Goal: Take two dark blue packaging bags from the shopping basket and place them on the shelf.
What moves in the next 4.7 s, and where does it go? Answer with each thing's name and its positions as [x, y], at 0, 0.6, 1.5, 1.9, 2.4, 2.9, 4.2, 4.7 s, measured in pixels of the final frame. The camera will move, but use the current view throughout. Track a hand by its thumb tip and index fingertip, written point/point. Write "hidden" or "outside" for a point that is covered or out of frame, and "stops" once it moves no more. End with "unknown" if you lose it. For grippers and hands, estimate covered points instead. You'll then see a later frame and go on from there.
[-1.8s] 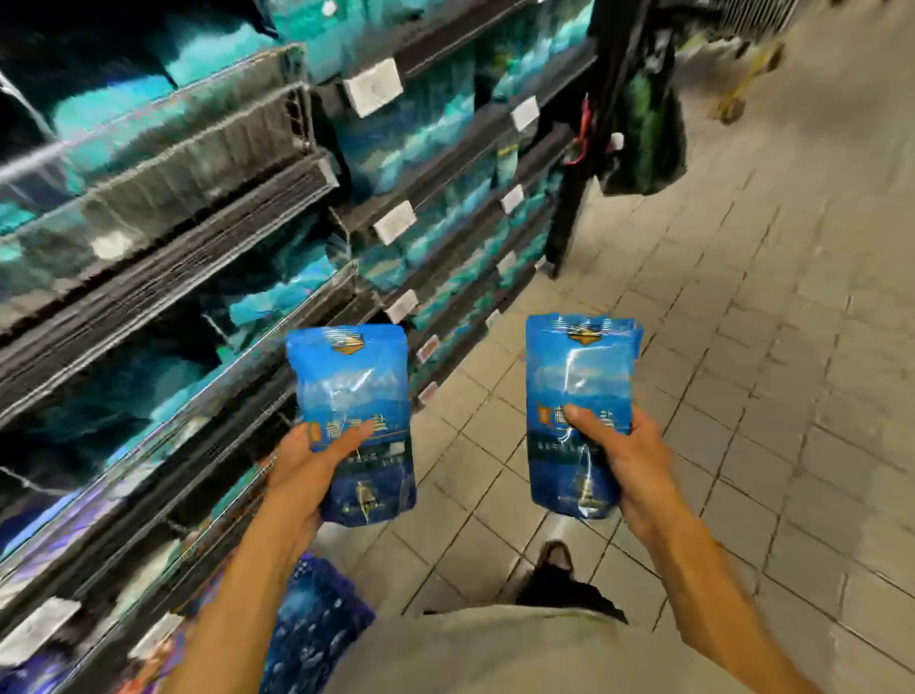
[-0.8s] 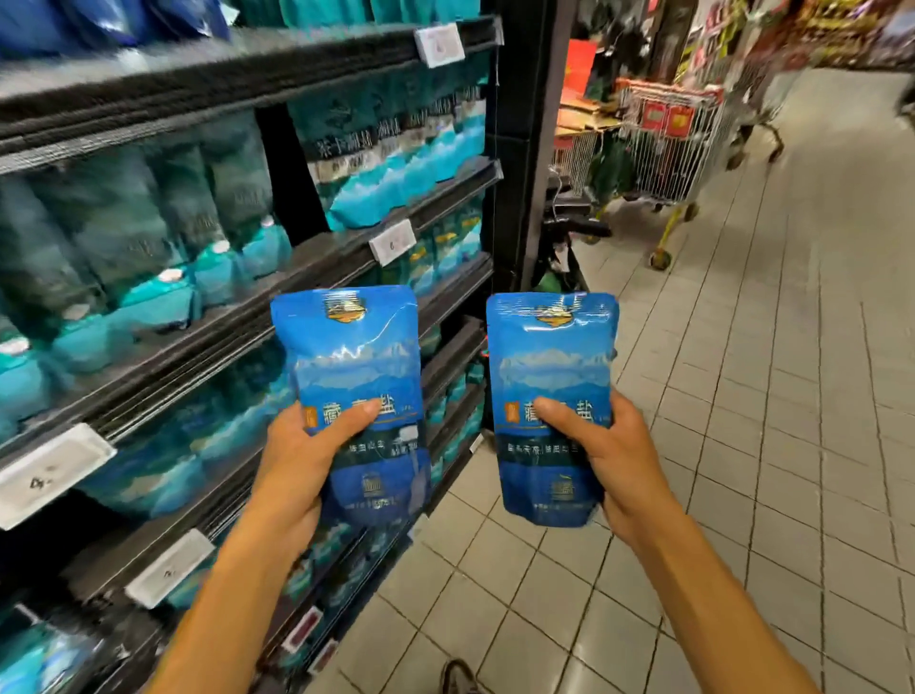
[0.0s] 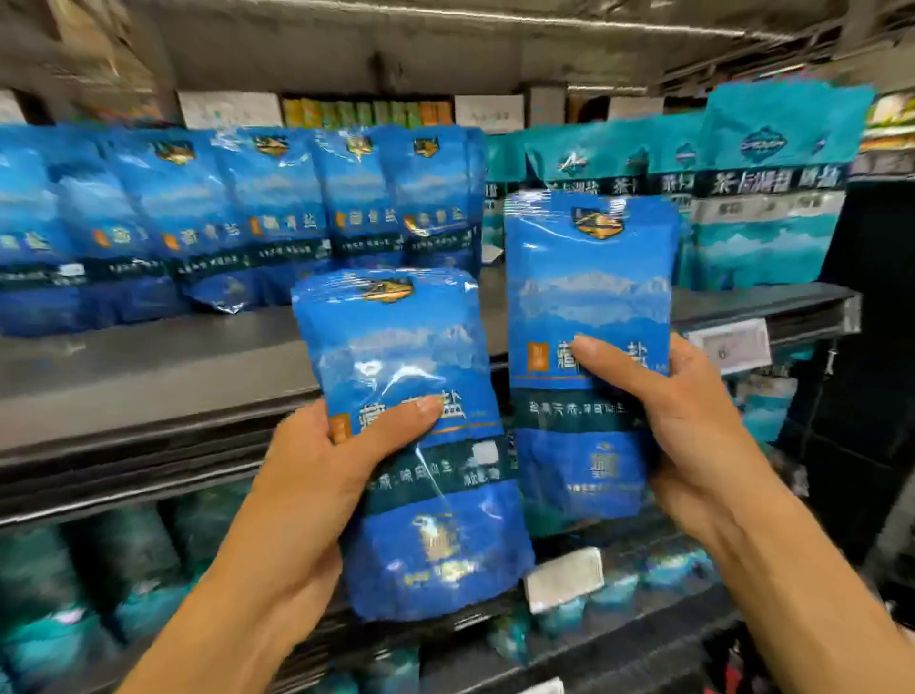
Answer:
dark blue salt pouch: [412, 441] [56, 170] outside outside outside outside hidden hidden
dark blue salt pouch: [589, 353] [285, 185] [126, 231] [114, 227] [108, 229] [9, 207] hidden hidden
left hand: [435, 425]/[443, 390] [86, 173]/[116, 153] [4, 321]/outside [23, 320]/[8, 293] outside outside outside unknown
right hand: [577, 357]/[569, 329] [267, 175]/[262, 161] [125, 296]/[179, 285] [120, 288]/[177, 277] [145, 273]/[198, 270] [26, 263]/[53, 289] outside outside

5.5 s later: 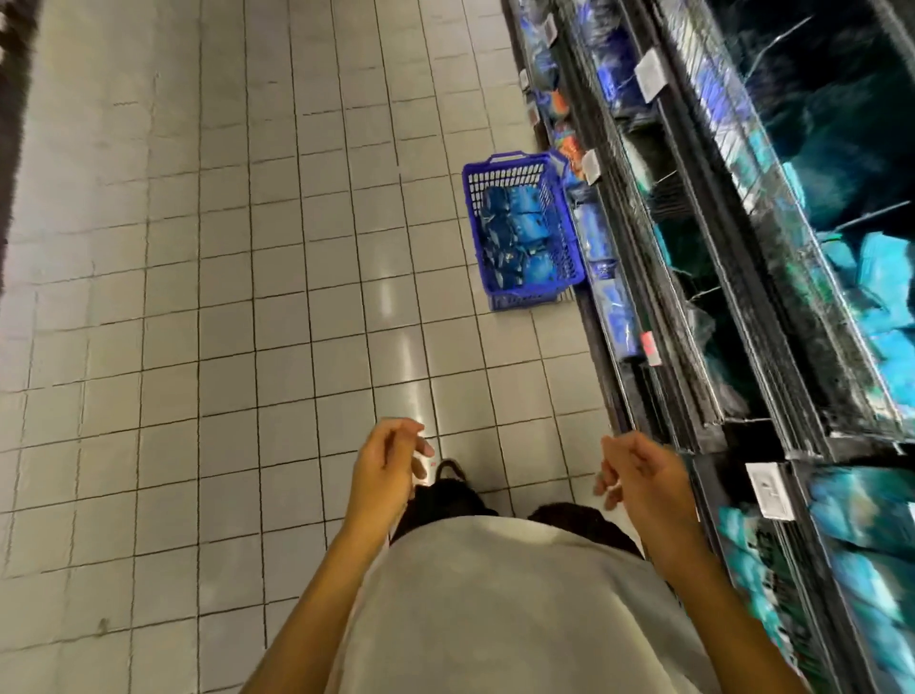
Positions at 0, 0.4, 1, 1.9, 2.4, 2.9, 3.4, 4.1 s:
dark blue salt pouch: hidden hidden hidden [516, 157] [516, 157] [520, 189] [523, 197] [504, 57]
dark blue salt pouch: hidden hidden hidden [527, 268] [527, 268] [533, 263] [548, 276] [529, 167]
left hand: [409, 427]/[422, 431] [412, 271]/[428, 277] [394, 170]/[408, 174] [457, 108]/[462, 113] [511, 213]/[505, 215] [520, 242]/[507, 220] [520, 245]/[516, 243] [489, 157]/[495, 153]
right hand: [602, 443]/[605, 469] [623, 361]/[617, 371] [560, 143]/[559, 148] [511, 126]/[504, 124] [535, 242]/[526, 240] [544, 252]/[538, 251] [540, 267]/[544, 270] [528, 142]/[521, 167]

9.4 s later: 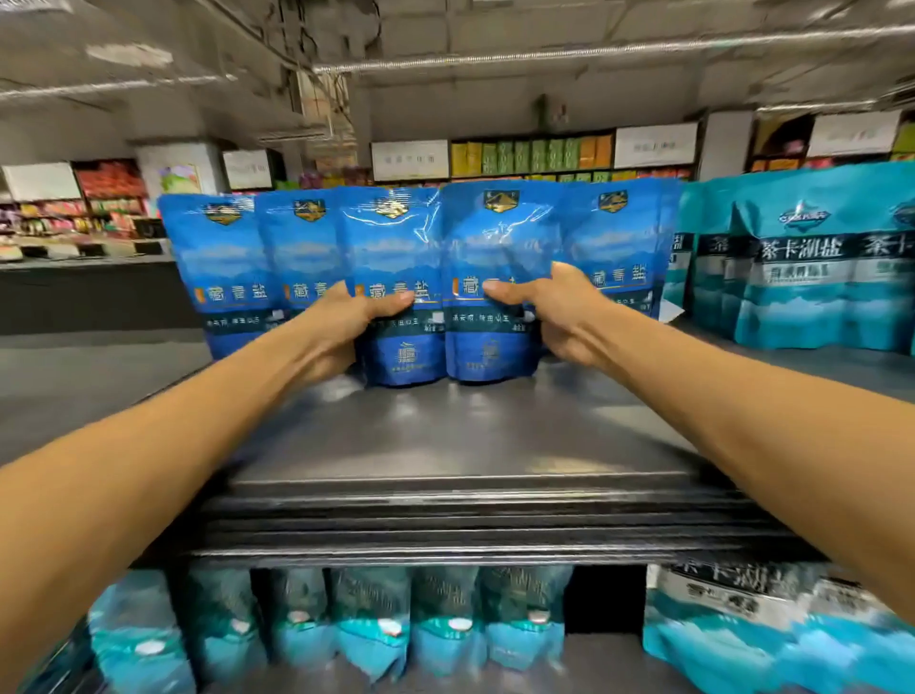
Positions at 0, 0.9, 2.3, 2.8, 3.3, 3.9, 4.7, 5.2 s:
dark blue salt pouch: [496, 280] [469, 274] [473, 277] [475, 276] [477, 274] [483, 270] [502, 263] [501, 256]
left hand: [414, 304]/[419, 297] [411, 317]/[353, 328] [460, 284]/[416, 257] [476, 343]/[436, 281] [484, 334]/[444, 309] [471, 352]/[448, 311] [487, 353]/[462, 267] [477, 358]/[464, 272]
right hand: [479, 294]/[492, 285] [460, 302]/[508, 312] [477, 344]/[502, 326] [477, 344]/[510, 335] [469, 308]/[512, 328] [479, 287]/[504, 306] [489, 265]/[503, 290] [489, 270]/[499, 289]

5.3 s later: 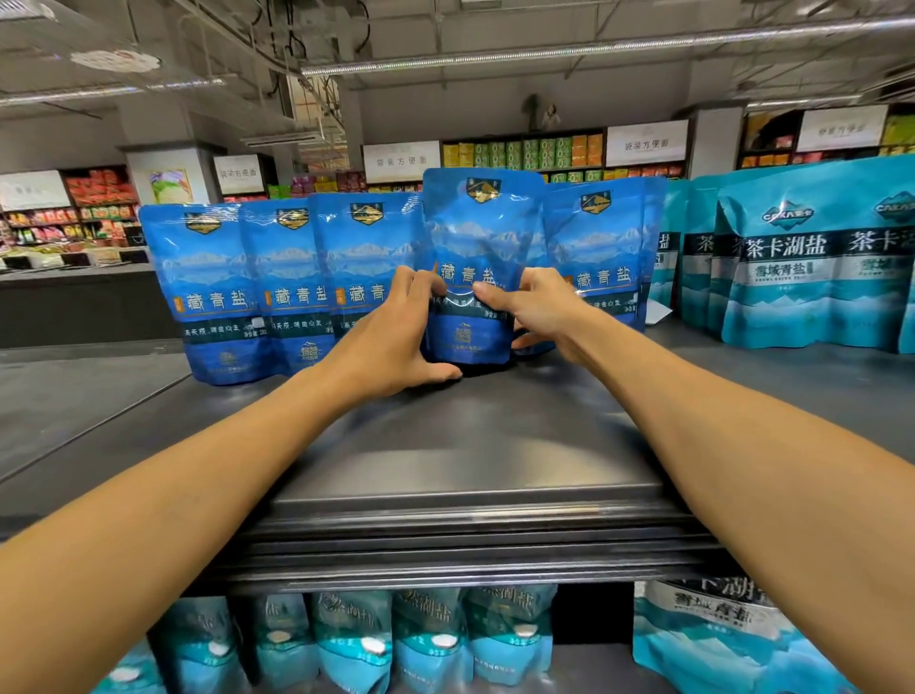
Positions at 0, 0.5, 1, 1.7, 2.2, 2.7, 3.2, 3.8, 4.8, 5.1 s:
dark blue salt pouch: [479, 266] [465, 280] [463, 280] [411, 315] hidden hidden hidden hidden hidden hidden
left hand: [462, 372]/[445, 295] [463, 347]/[438, 321] [443, 313]/[424, 306] [273, 534]/[260, 547] outside outside unknown
right hand: [471, 281]/[485, 294] [460, 284]/[483, 301] [452, 261]/[509, 279] [402, 666]/[407, 636] outside outside outside unknown

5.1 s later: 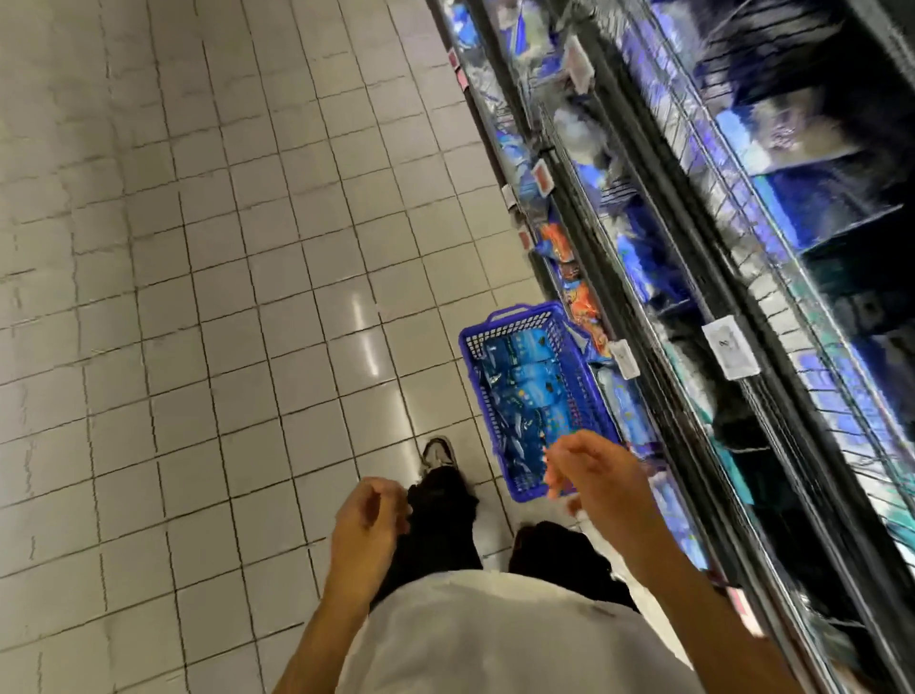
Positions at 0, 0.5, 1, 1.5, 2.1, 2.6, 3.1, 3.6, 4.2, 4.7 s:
dark blue salt pouch: [516, 352] [516, 352] [516, 352] [528, 364] [512, 395] [493, 364] [550, 318] [785, 282] outside hidden
dark blue salt pouch: hidden [540, 418] [540, 418] [543, 411] [549, 408] [569, 357] [847, 376] outside hidden hidden
left hand: [390, 485]/[405, 501] [486, 388]/[488, 399] [508, 354]/[496, 339] [530, 381]/[519, 365] [515, 398]/[519, 393] [493, 391]/[491, 362] [572, 317]/[549, 295] [854, 281]/[813, 261] outside unknown
right hand: [555, 455]/[553, 466] [549, 429]/[544, 430] [539, 419]/[548, 434] [537, 414]/[549, 423] [545, 427]/[550, 418] [568, 393]/[565, 372] [747, 385]/[723, 341] outside outside unknown

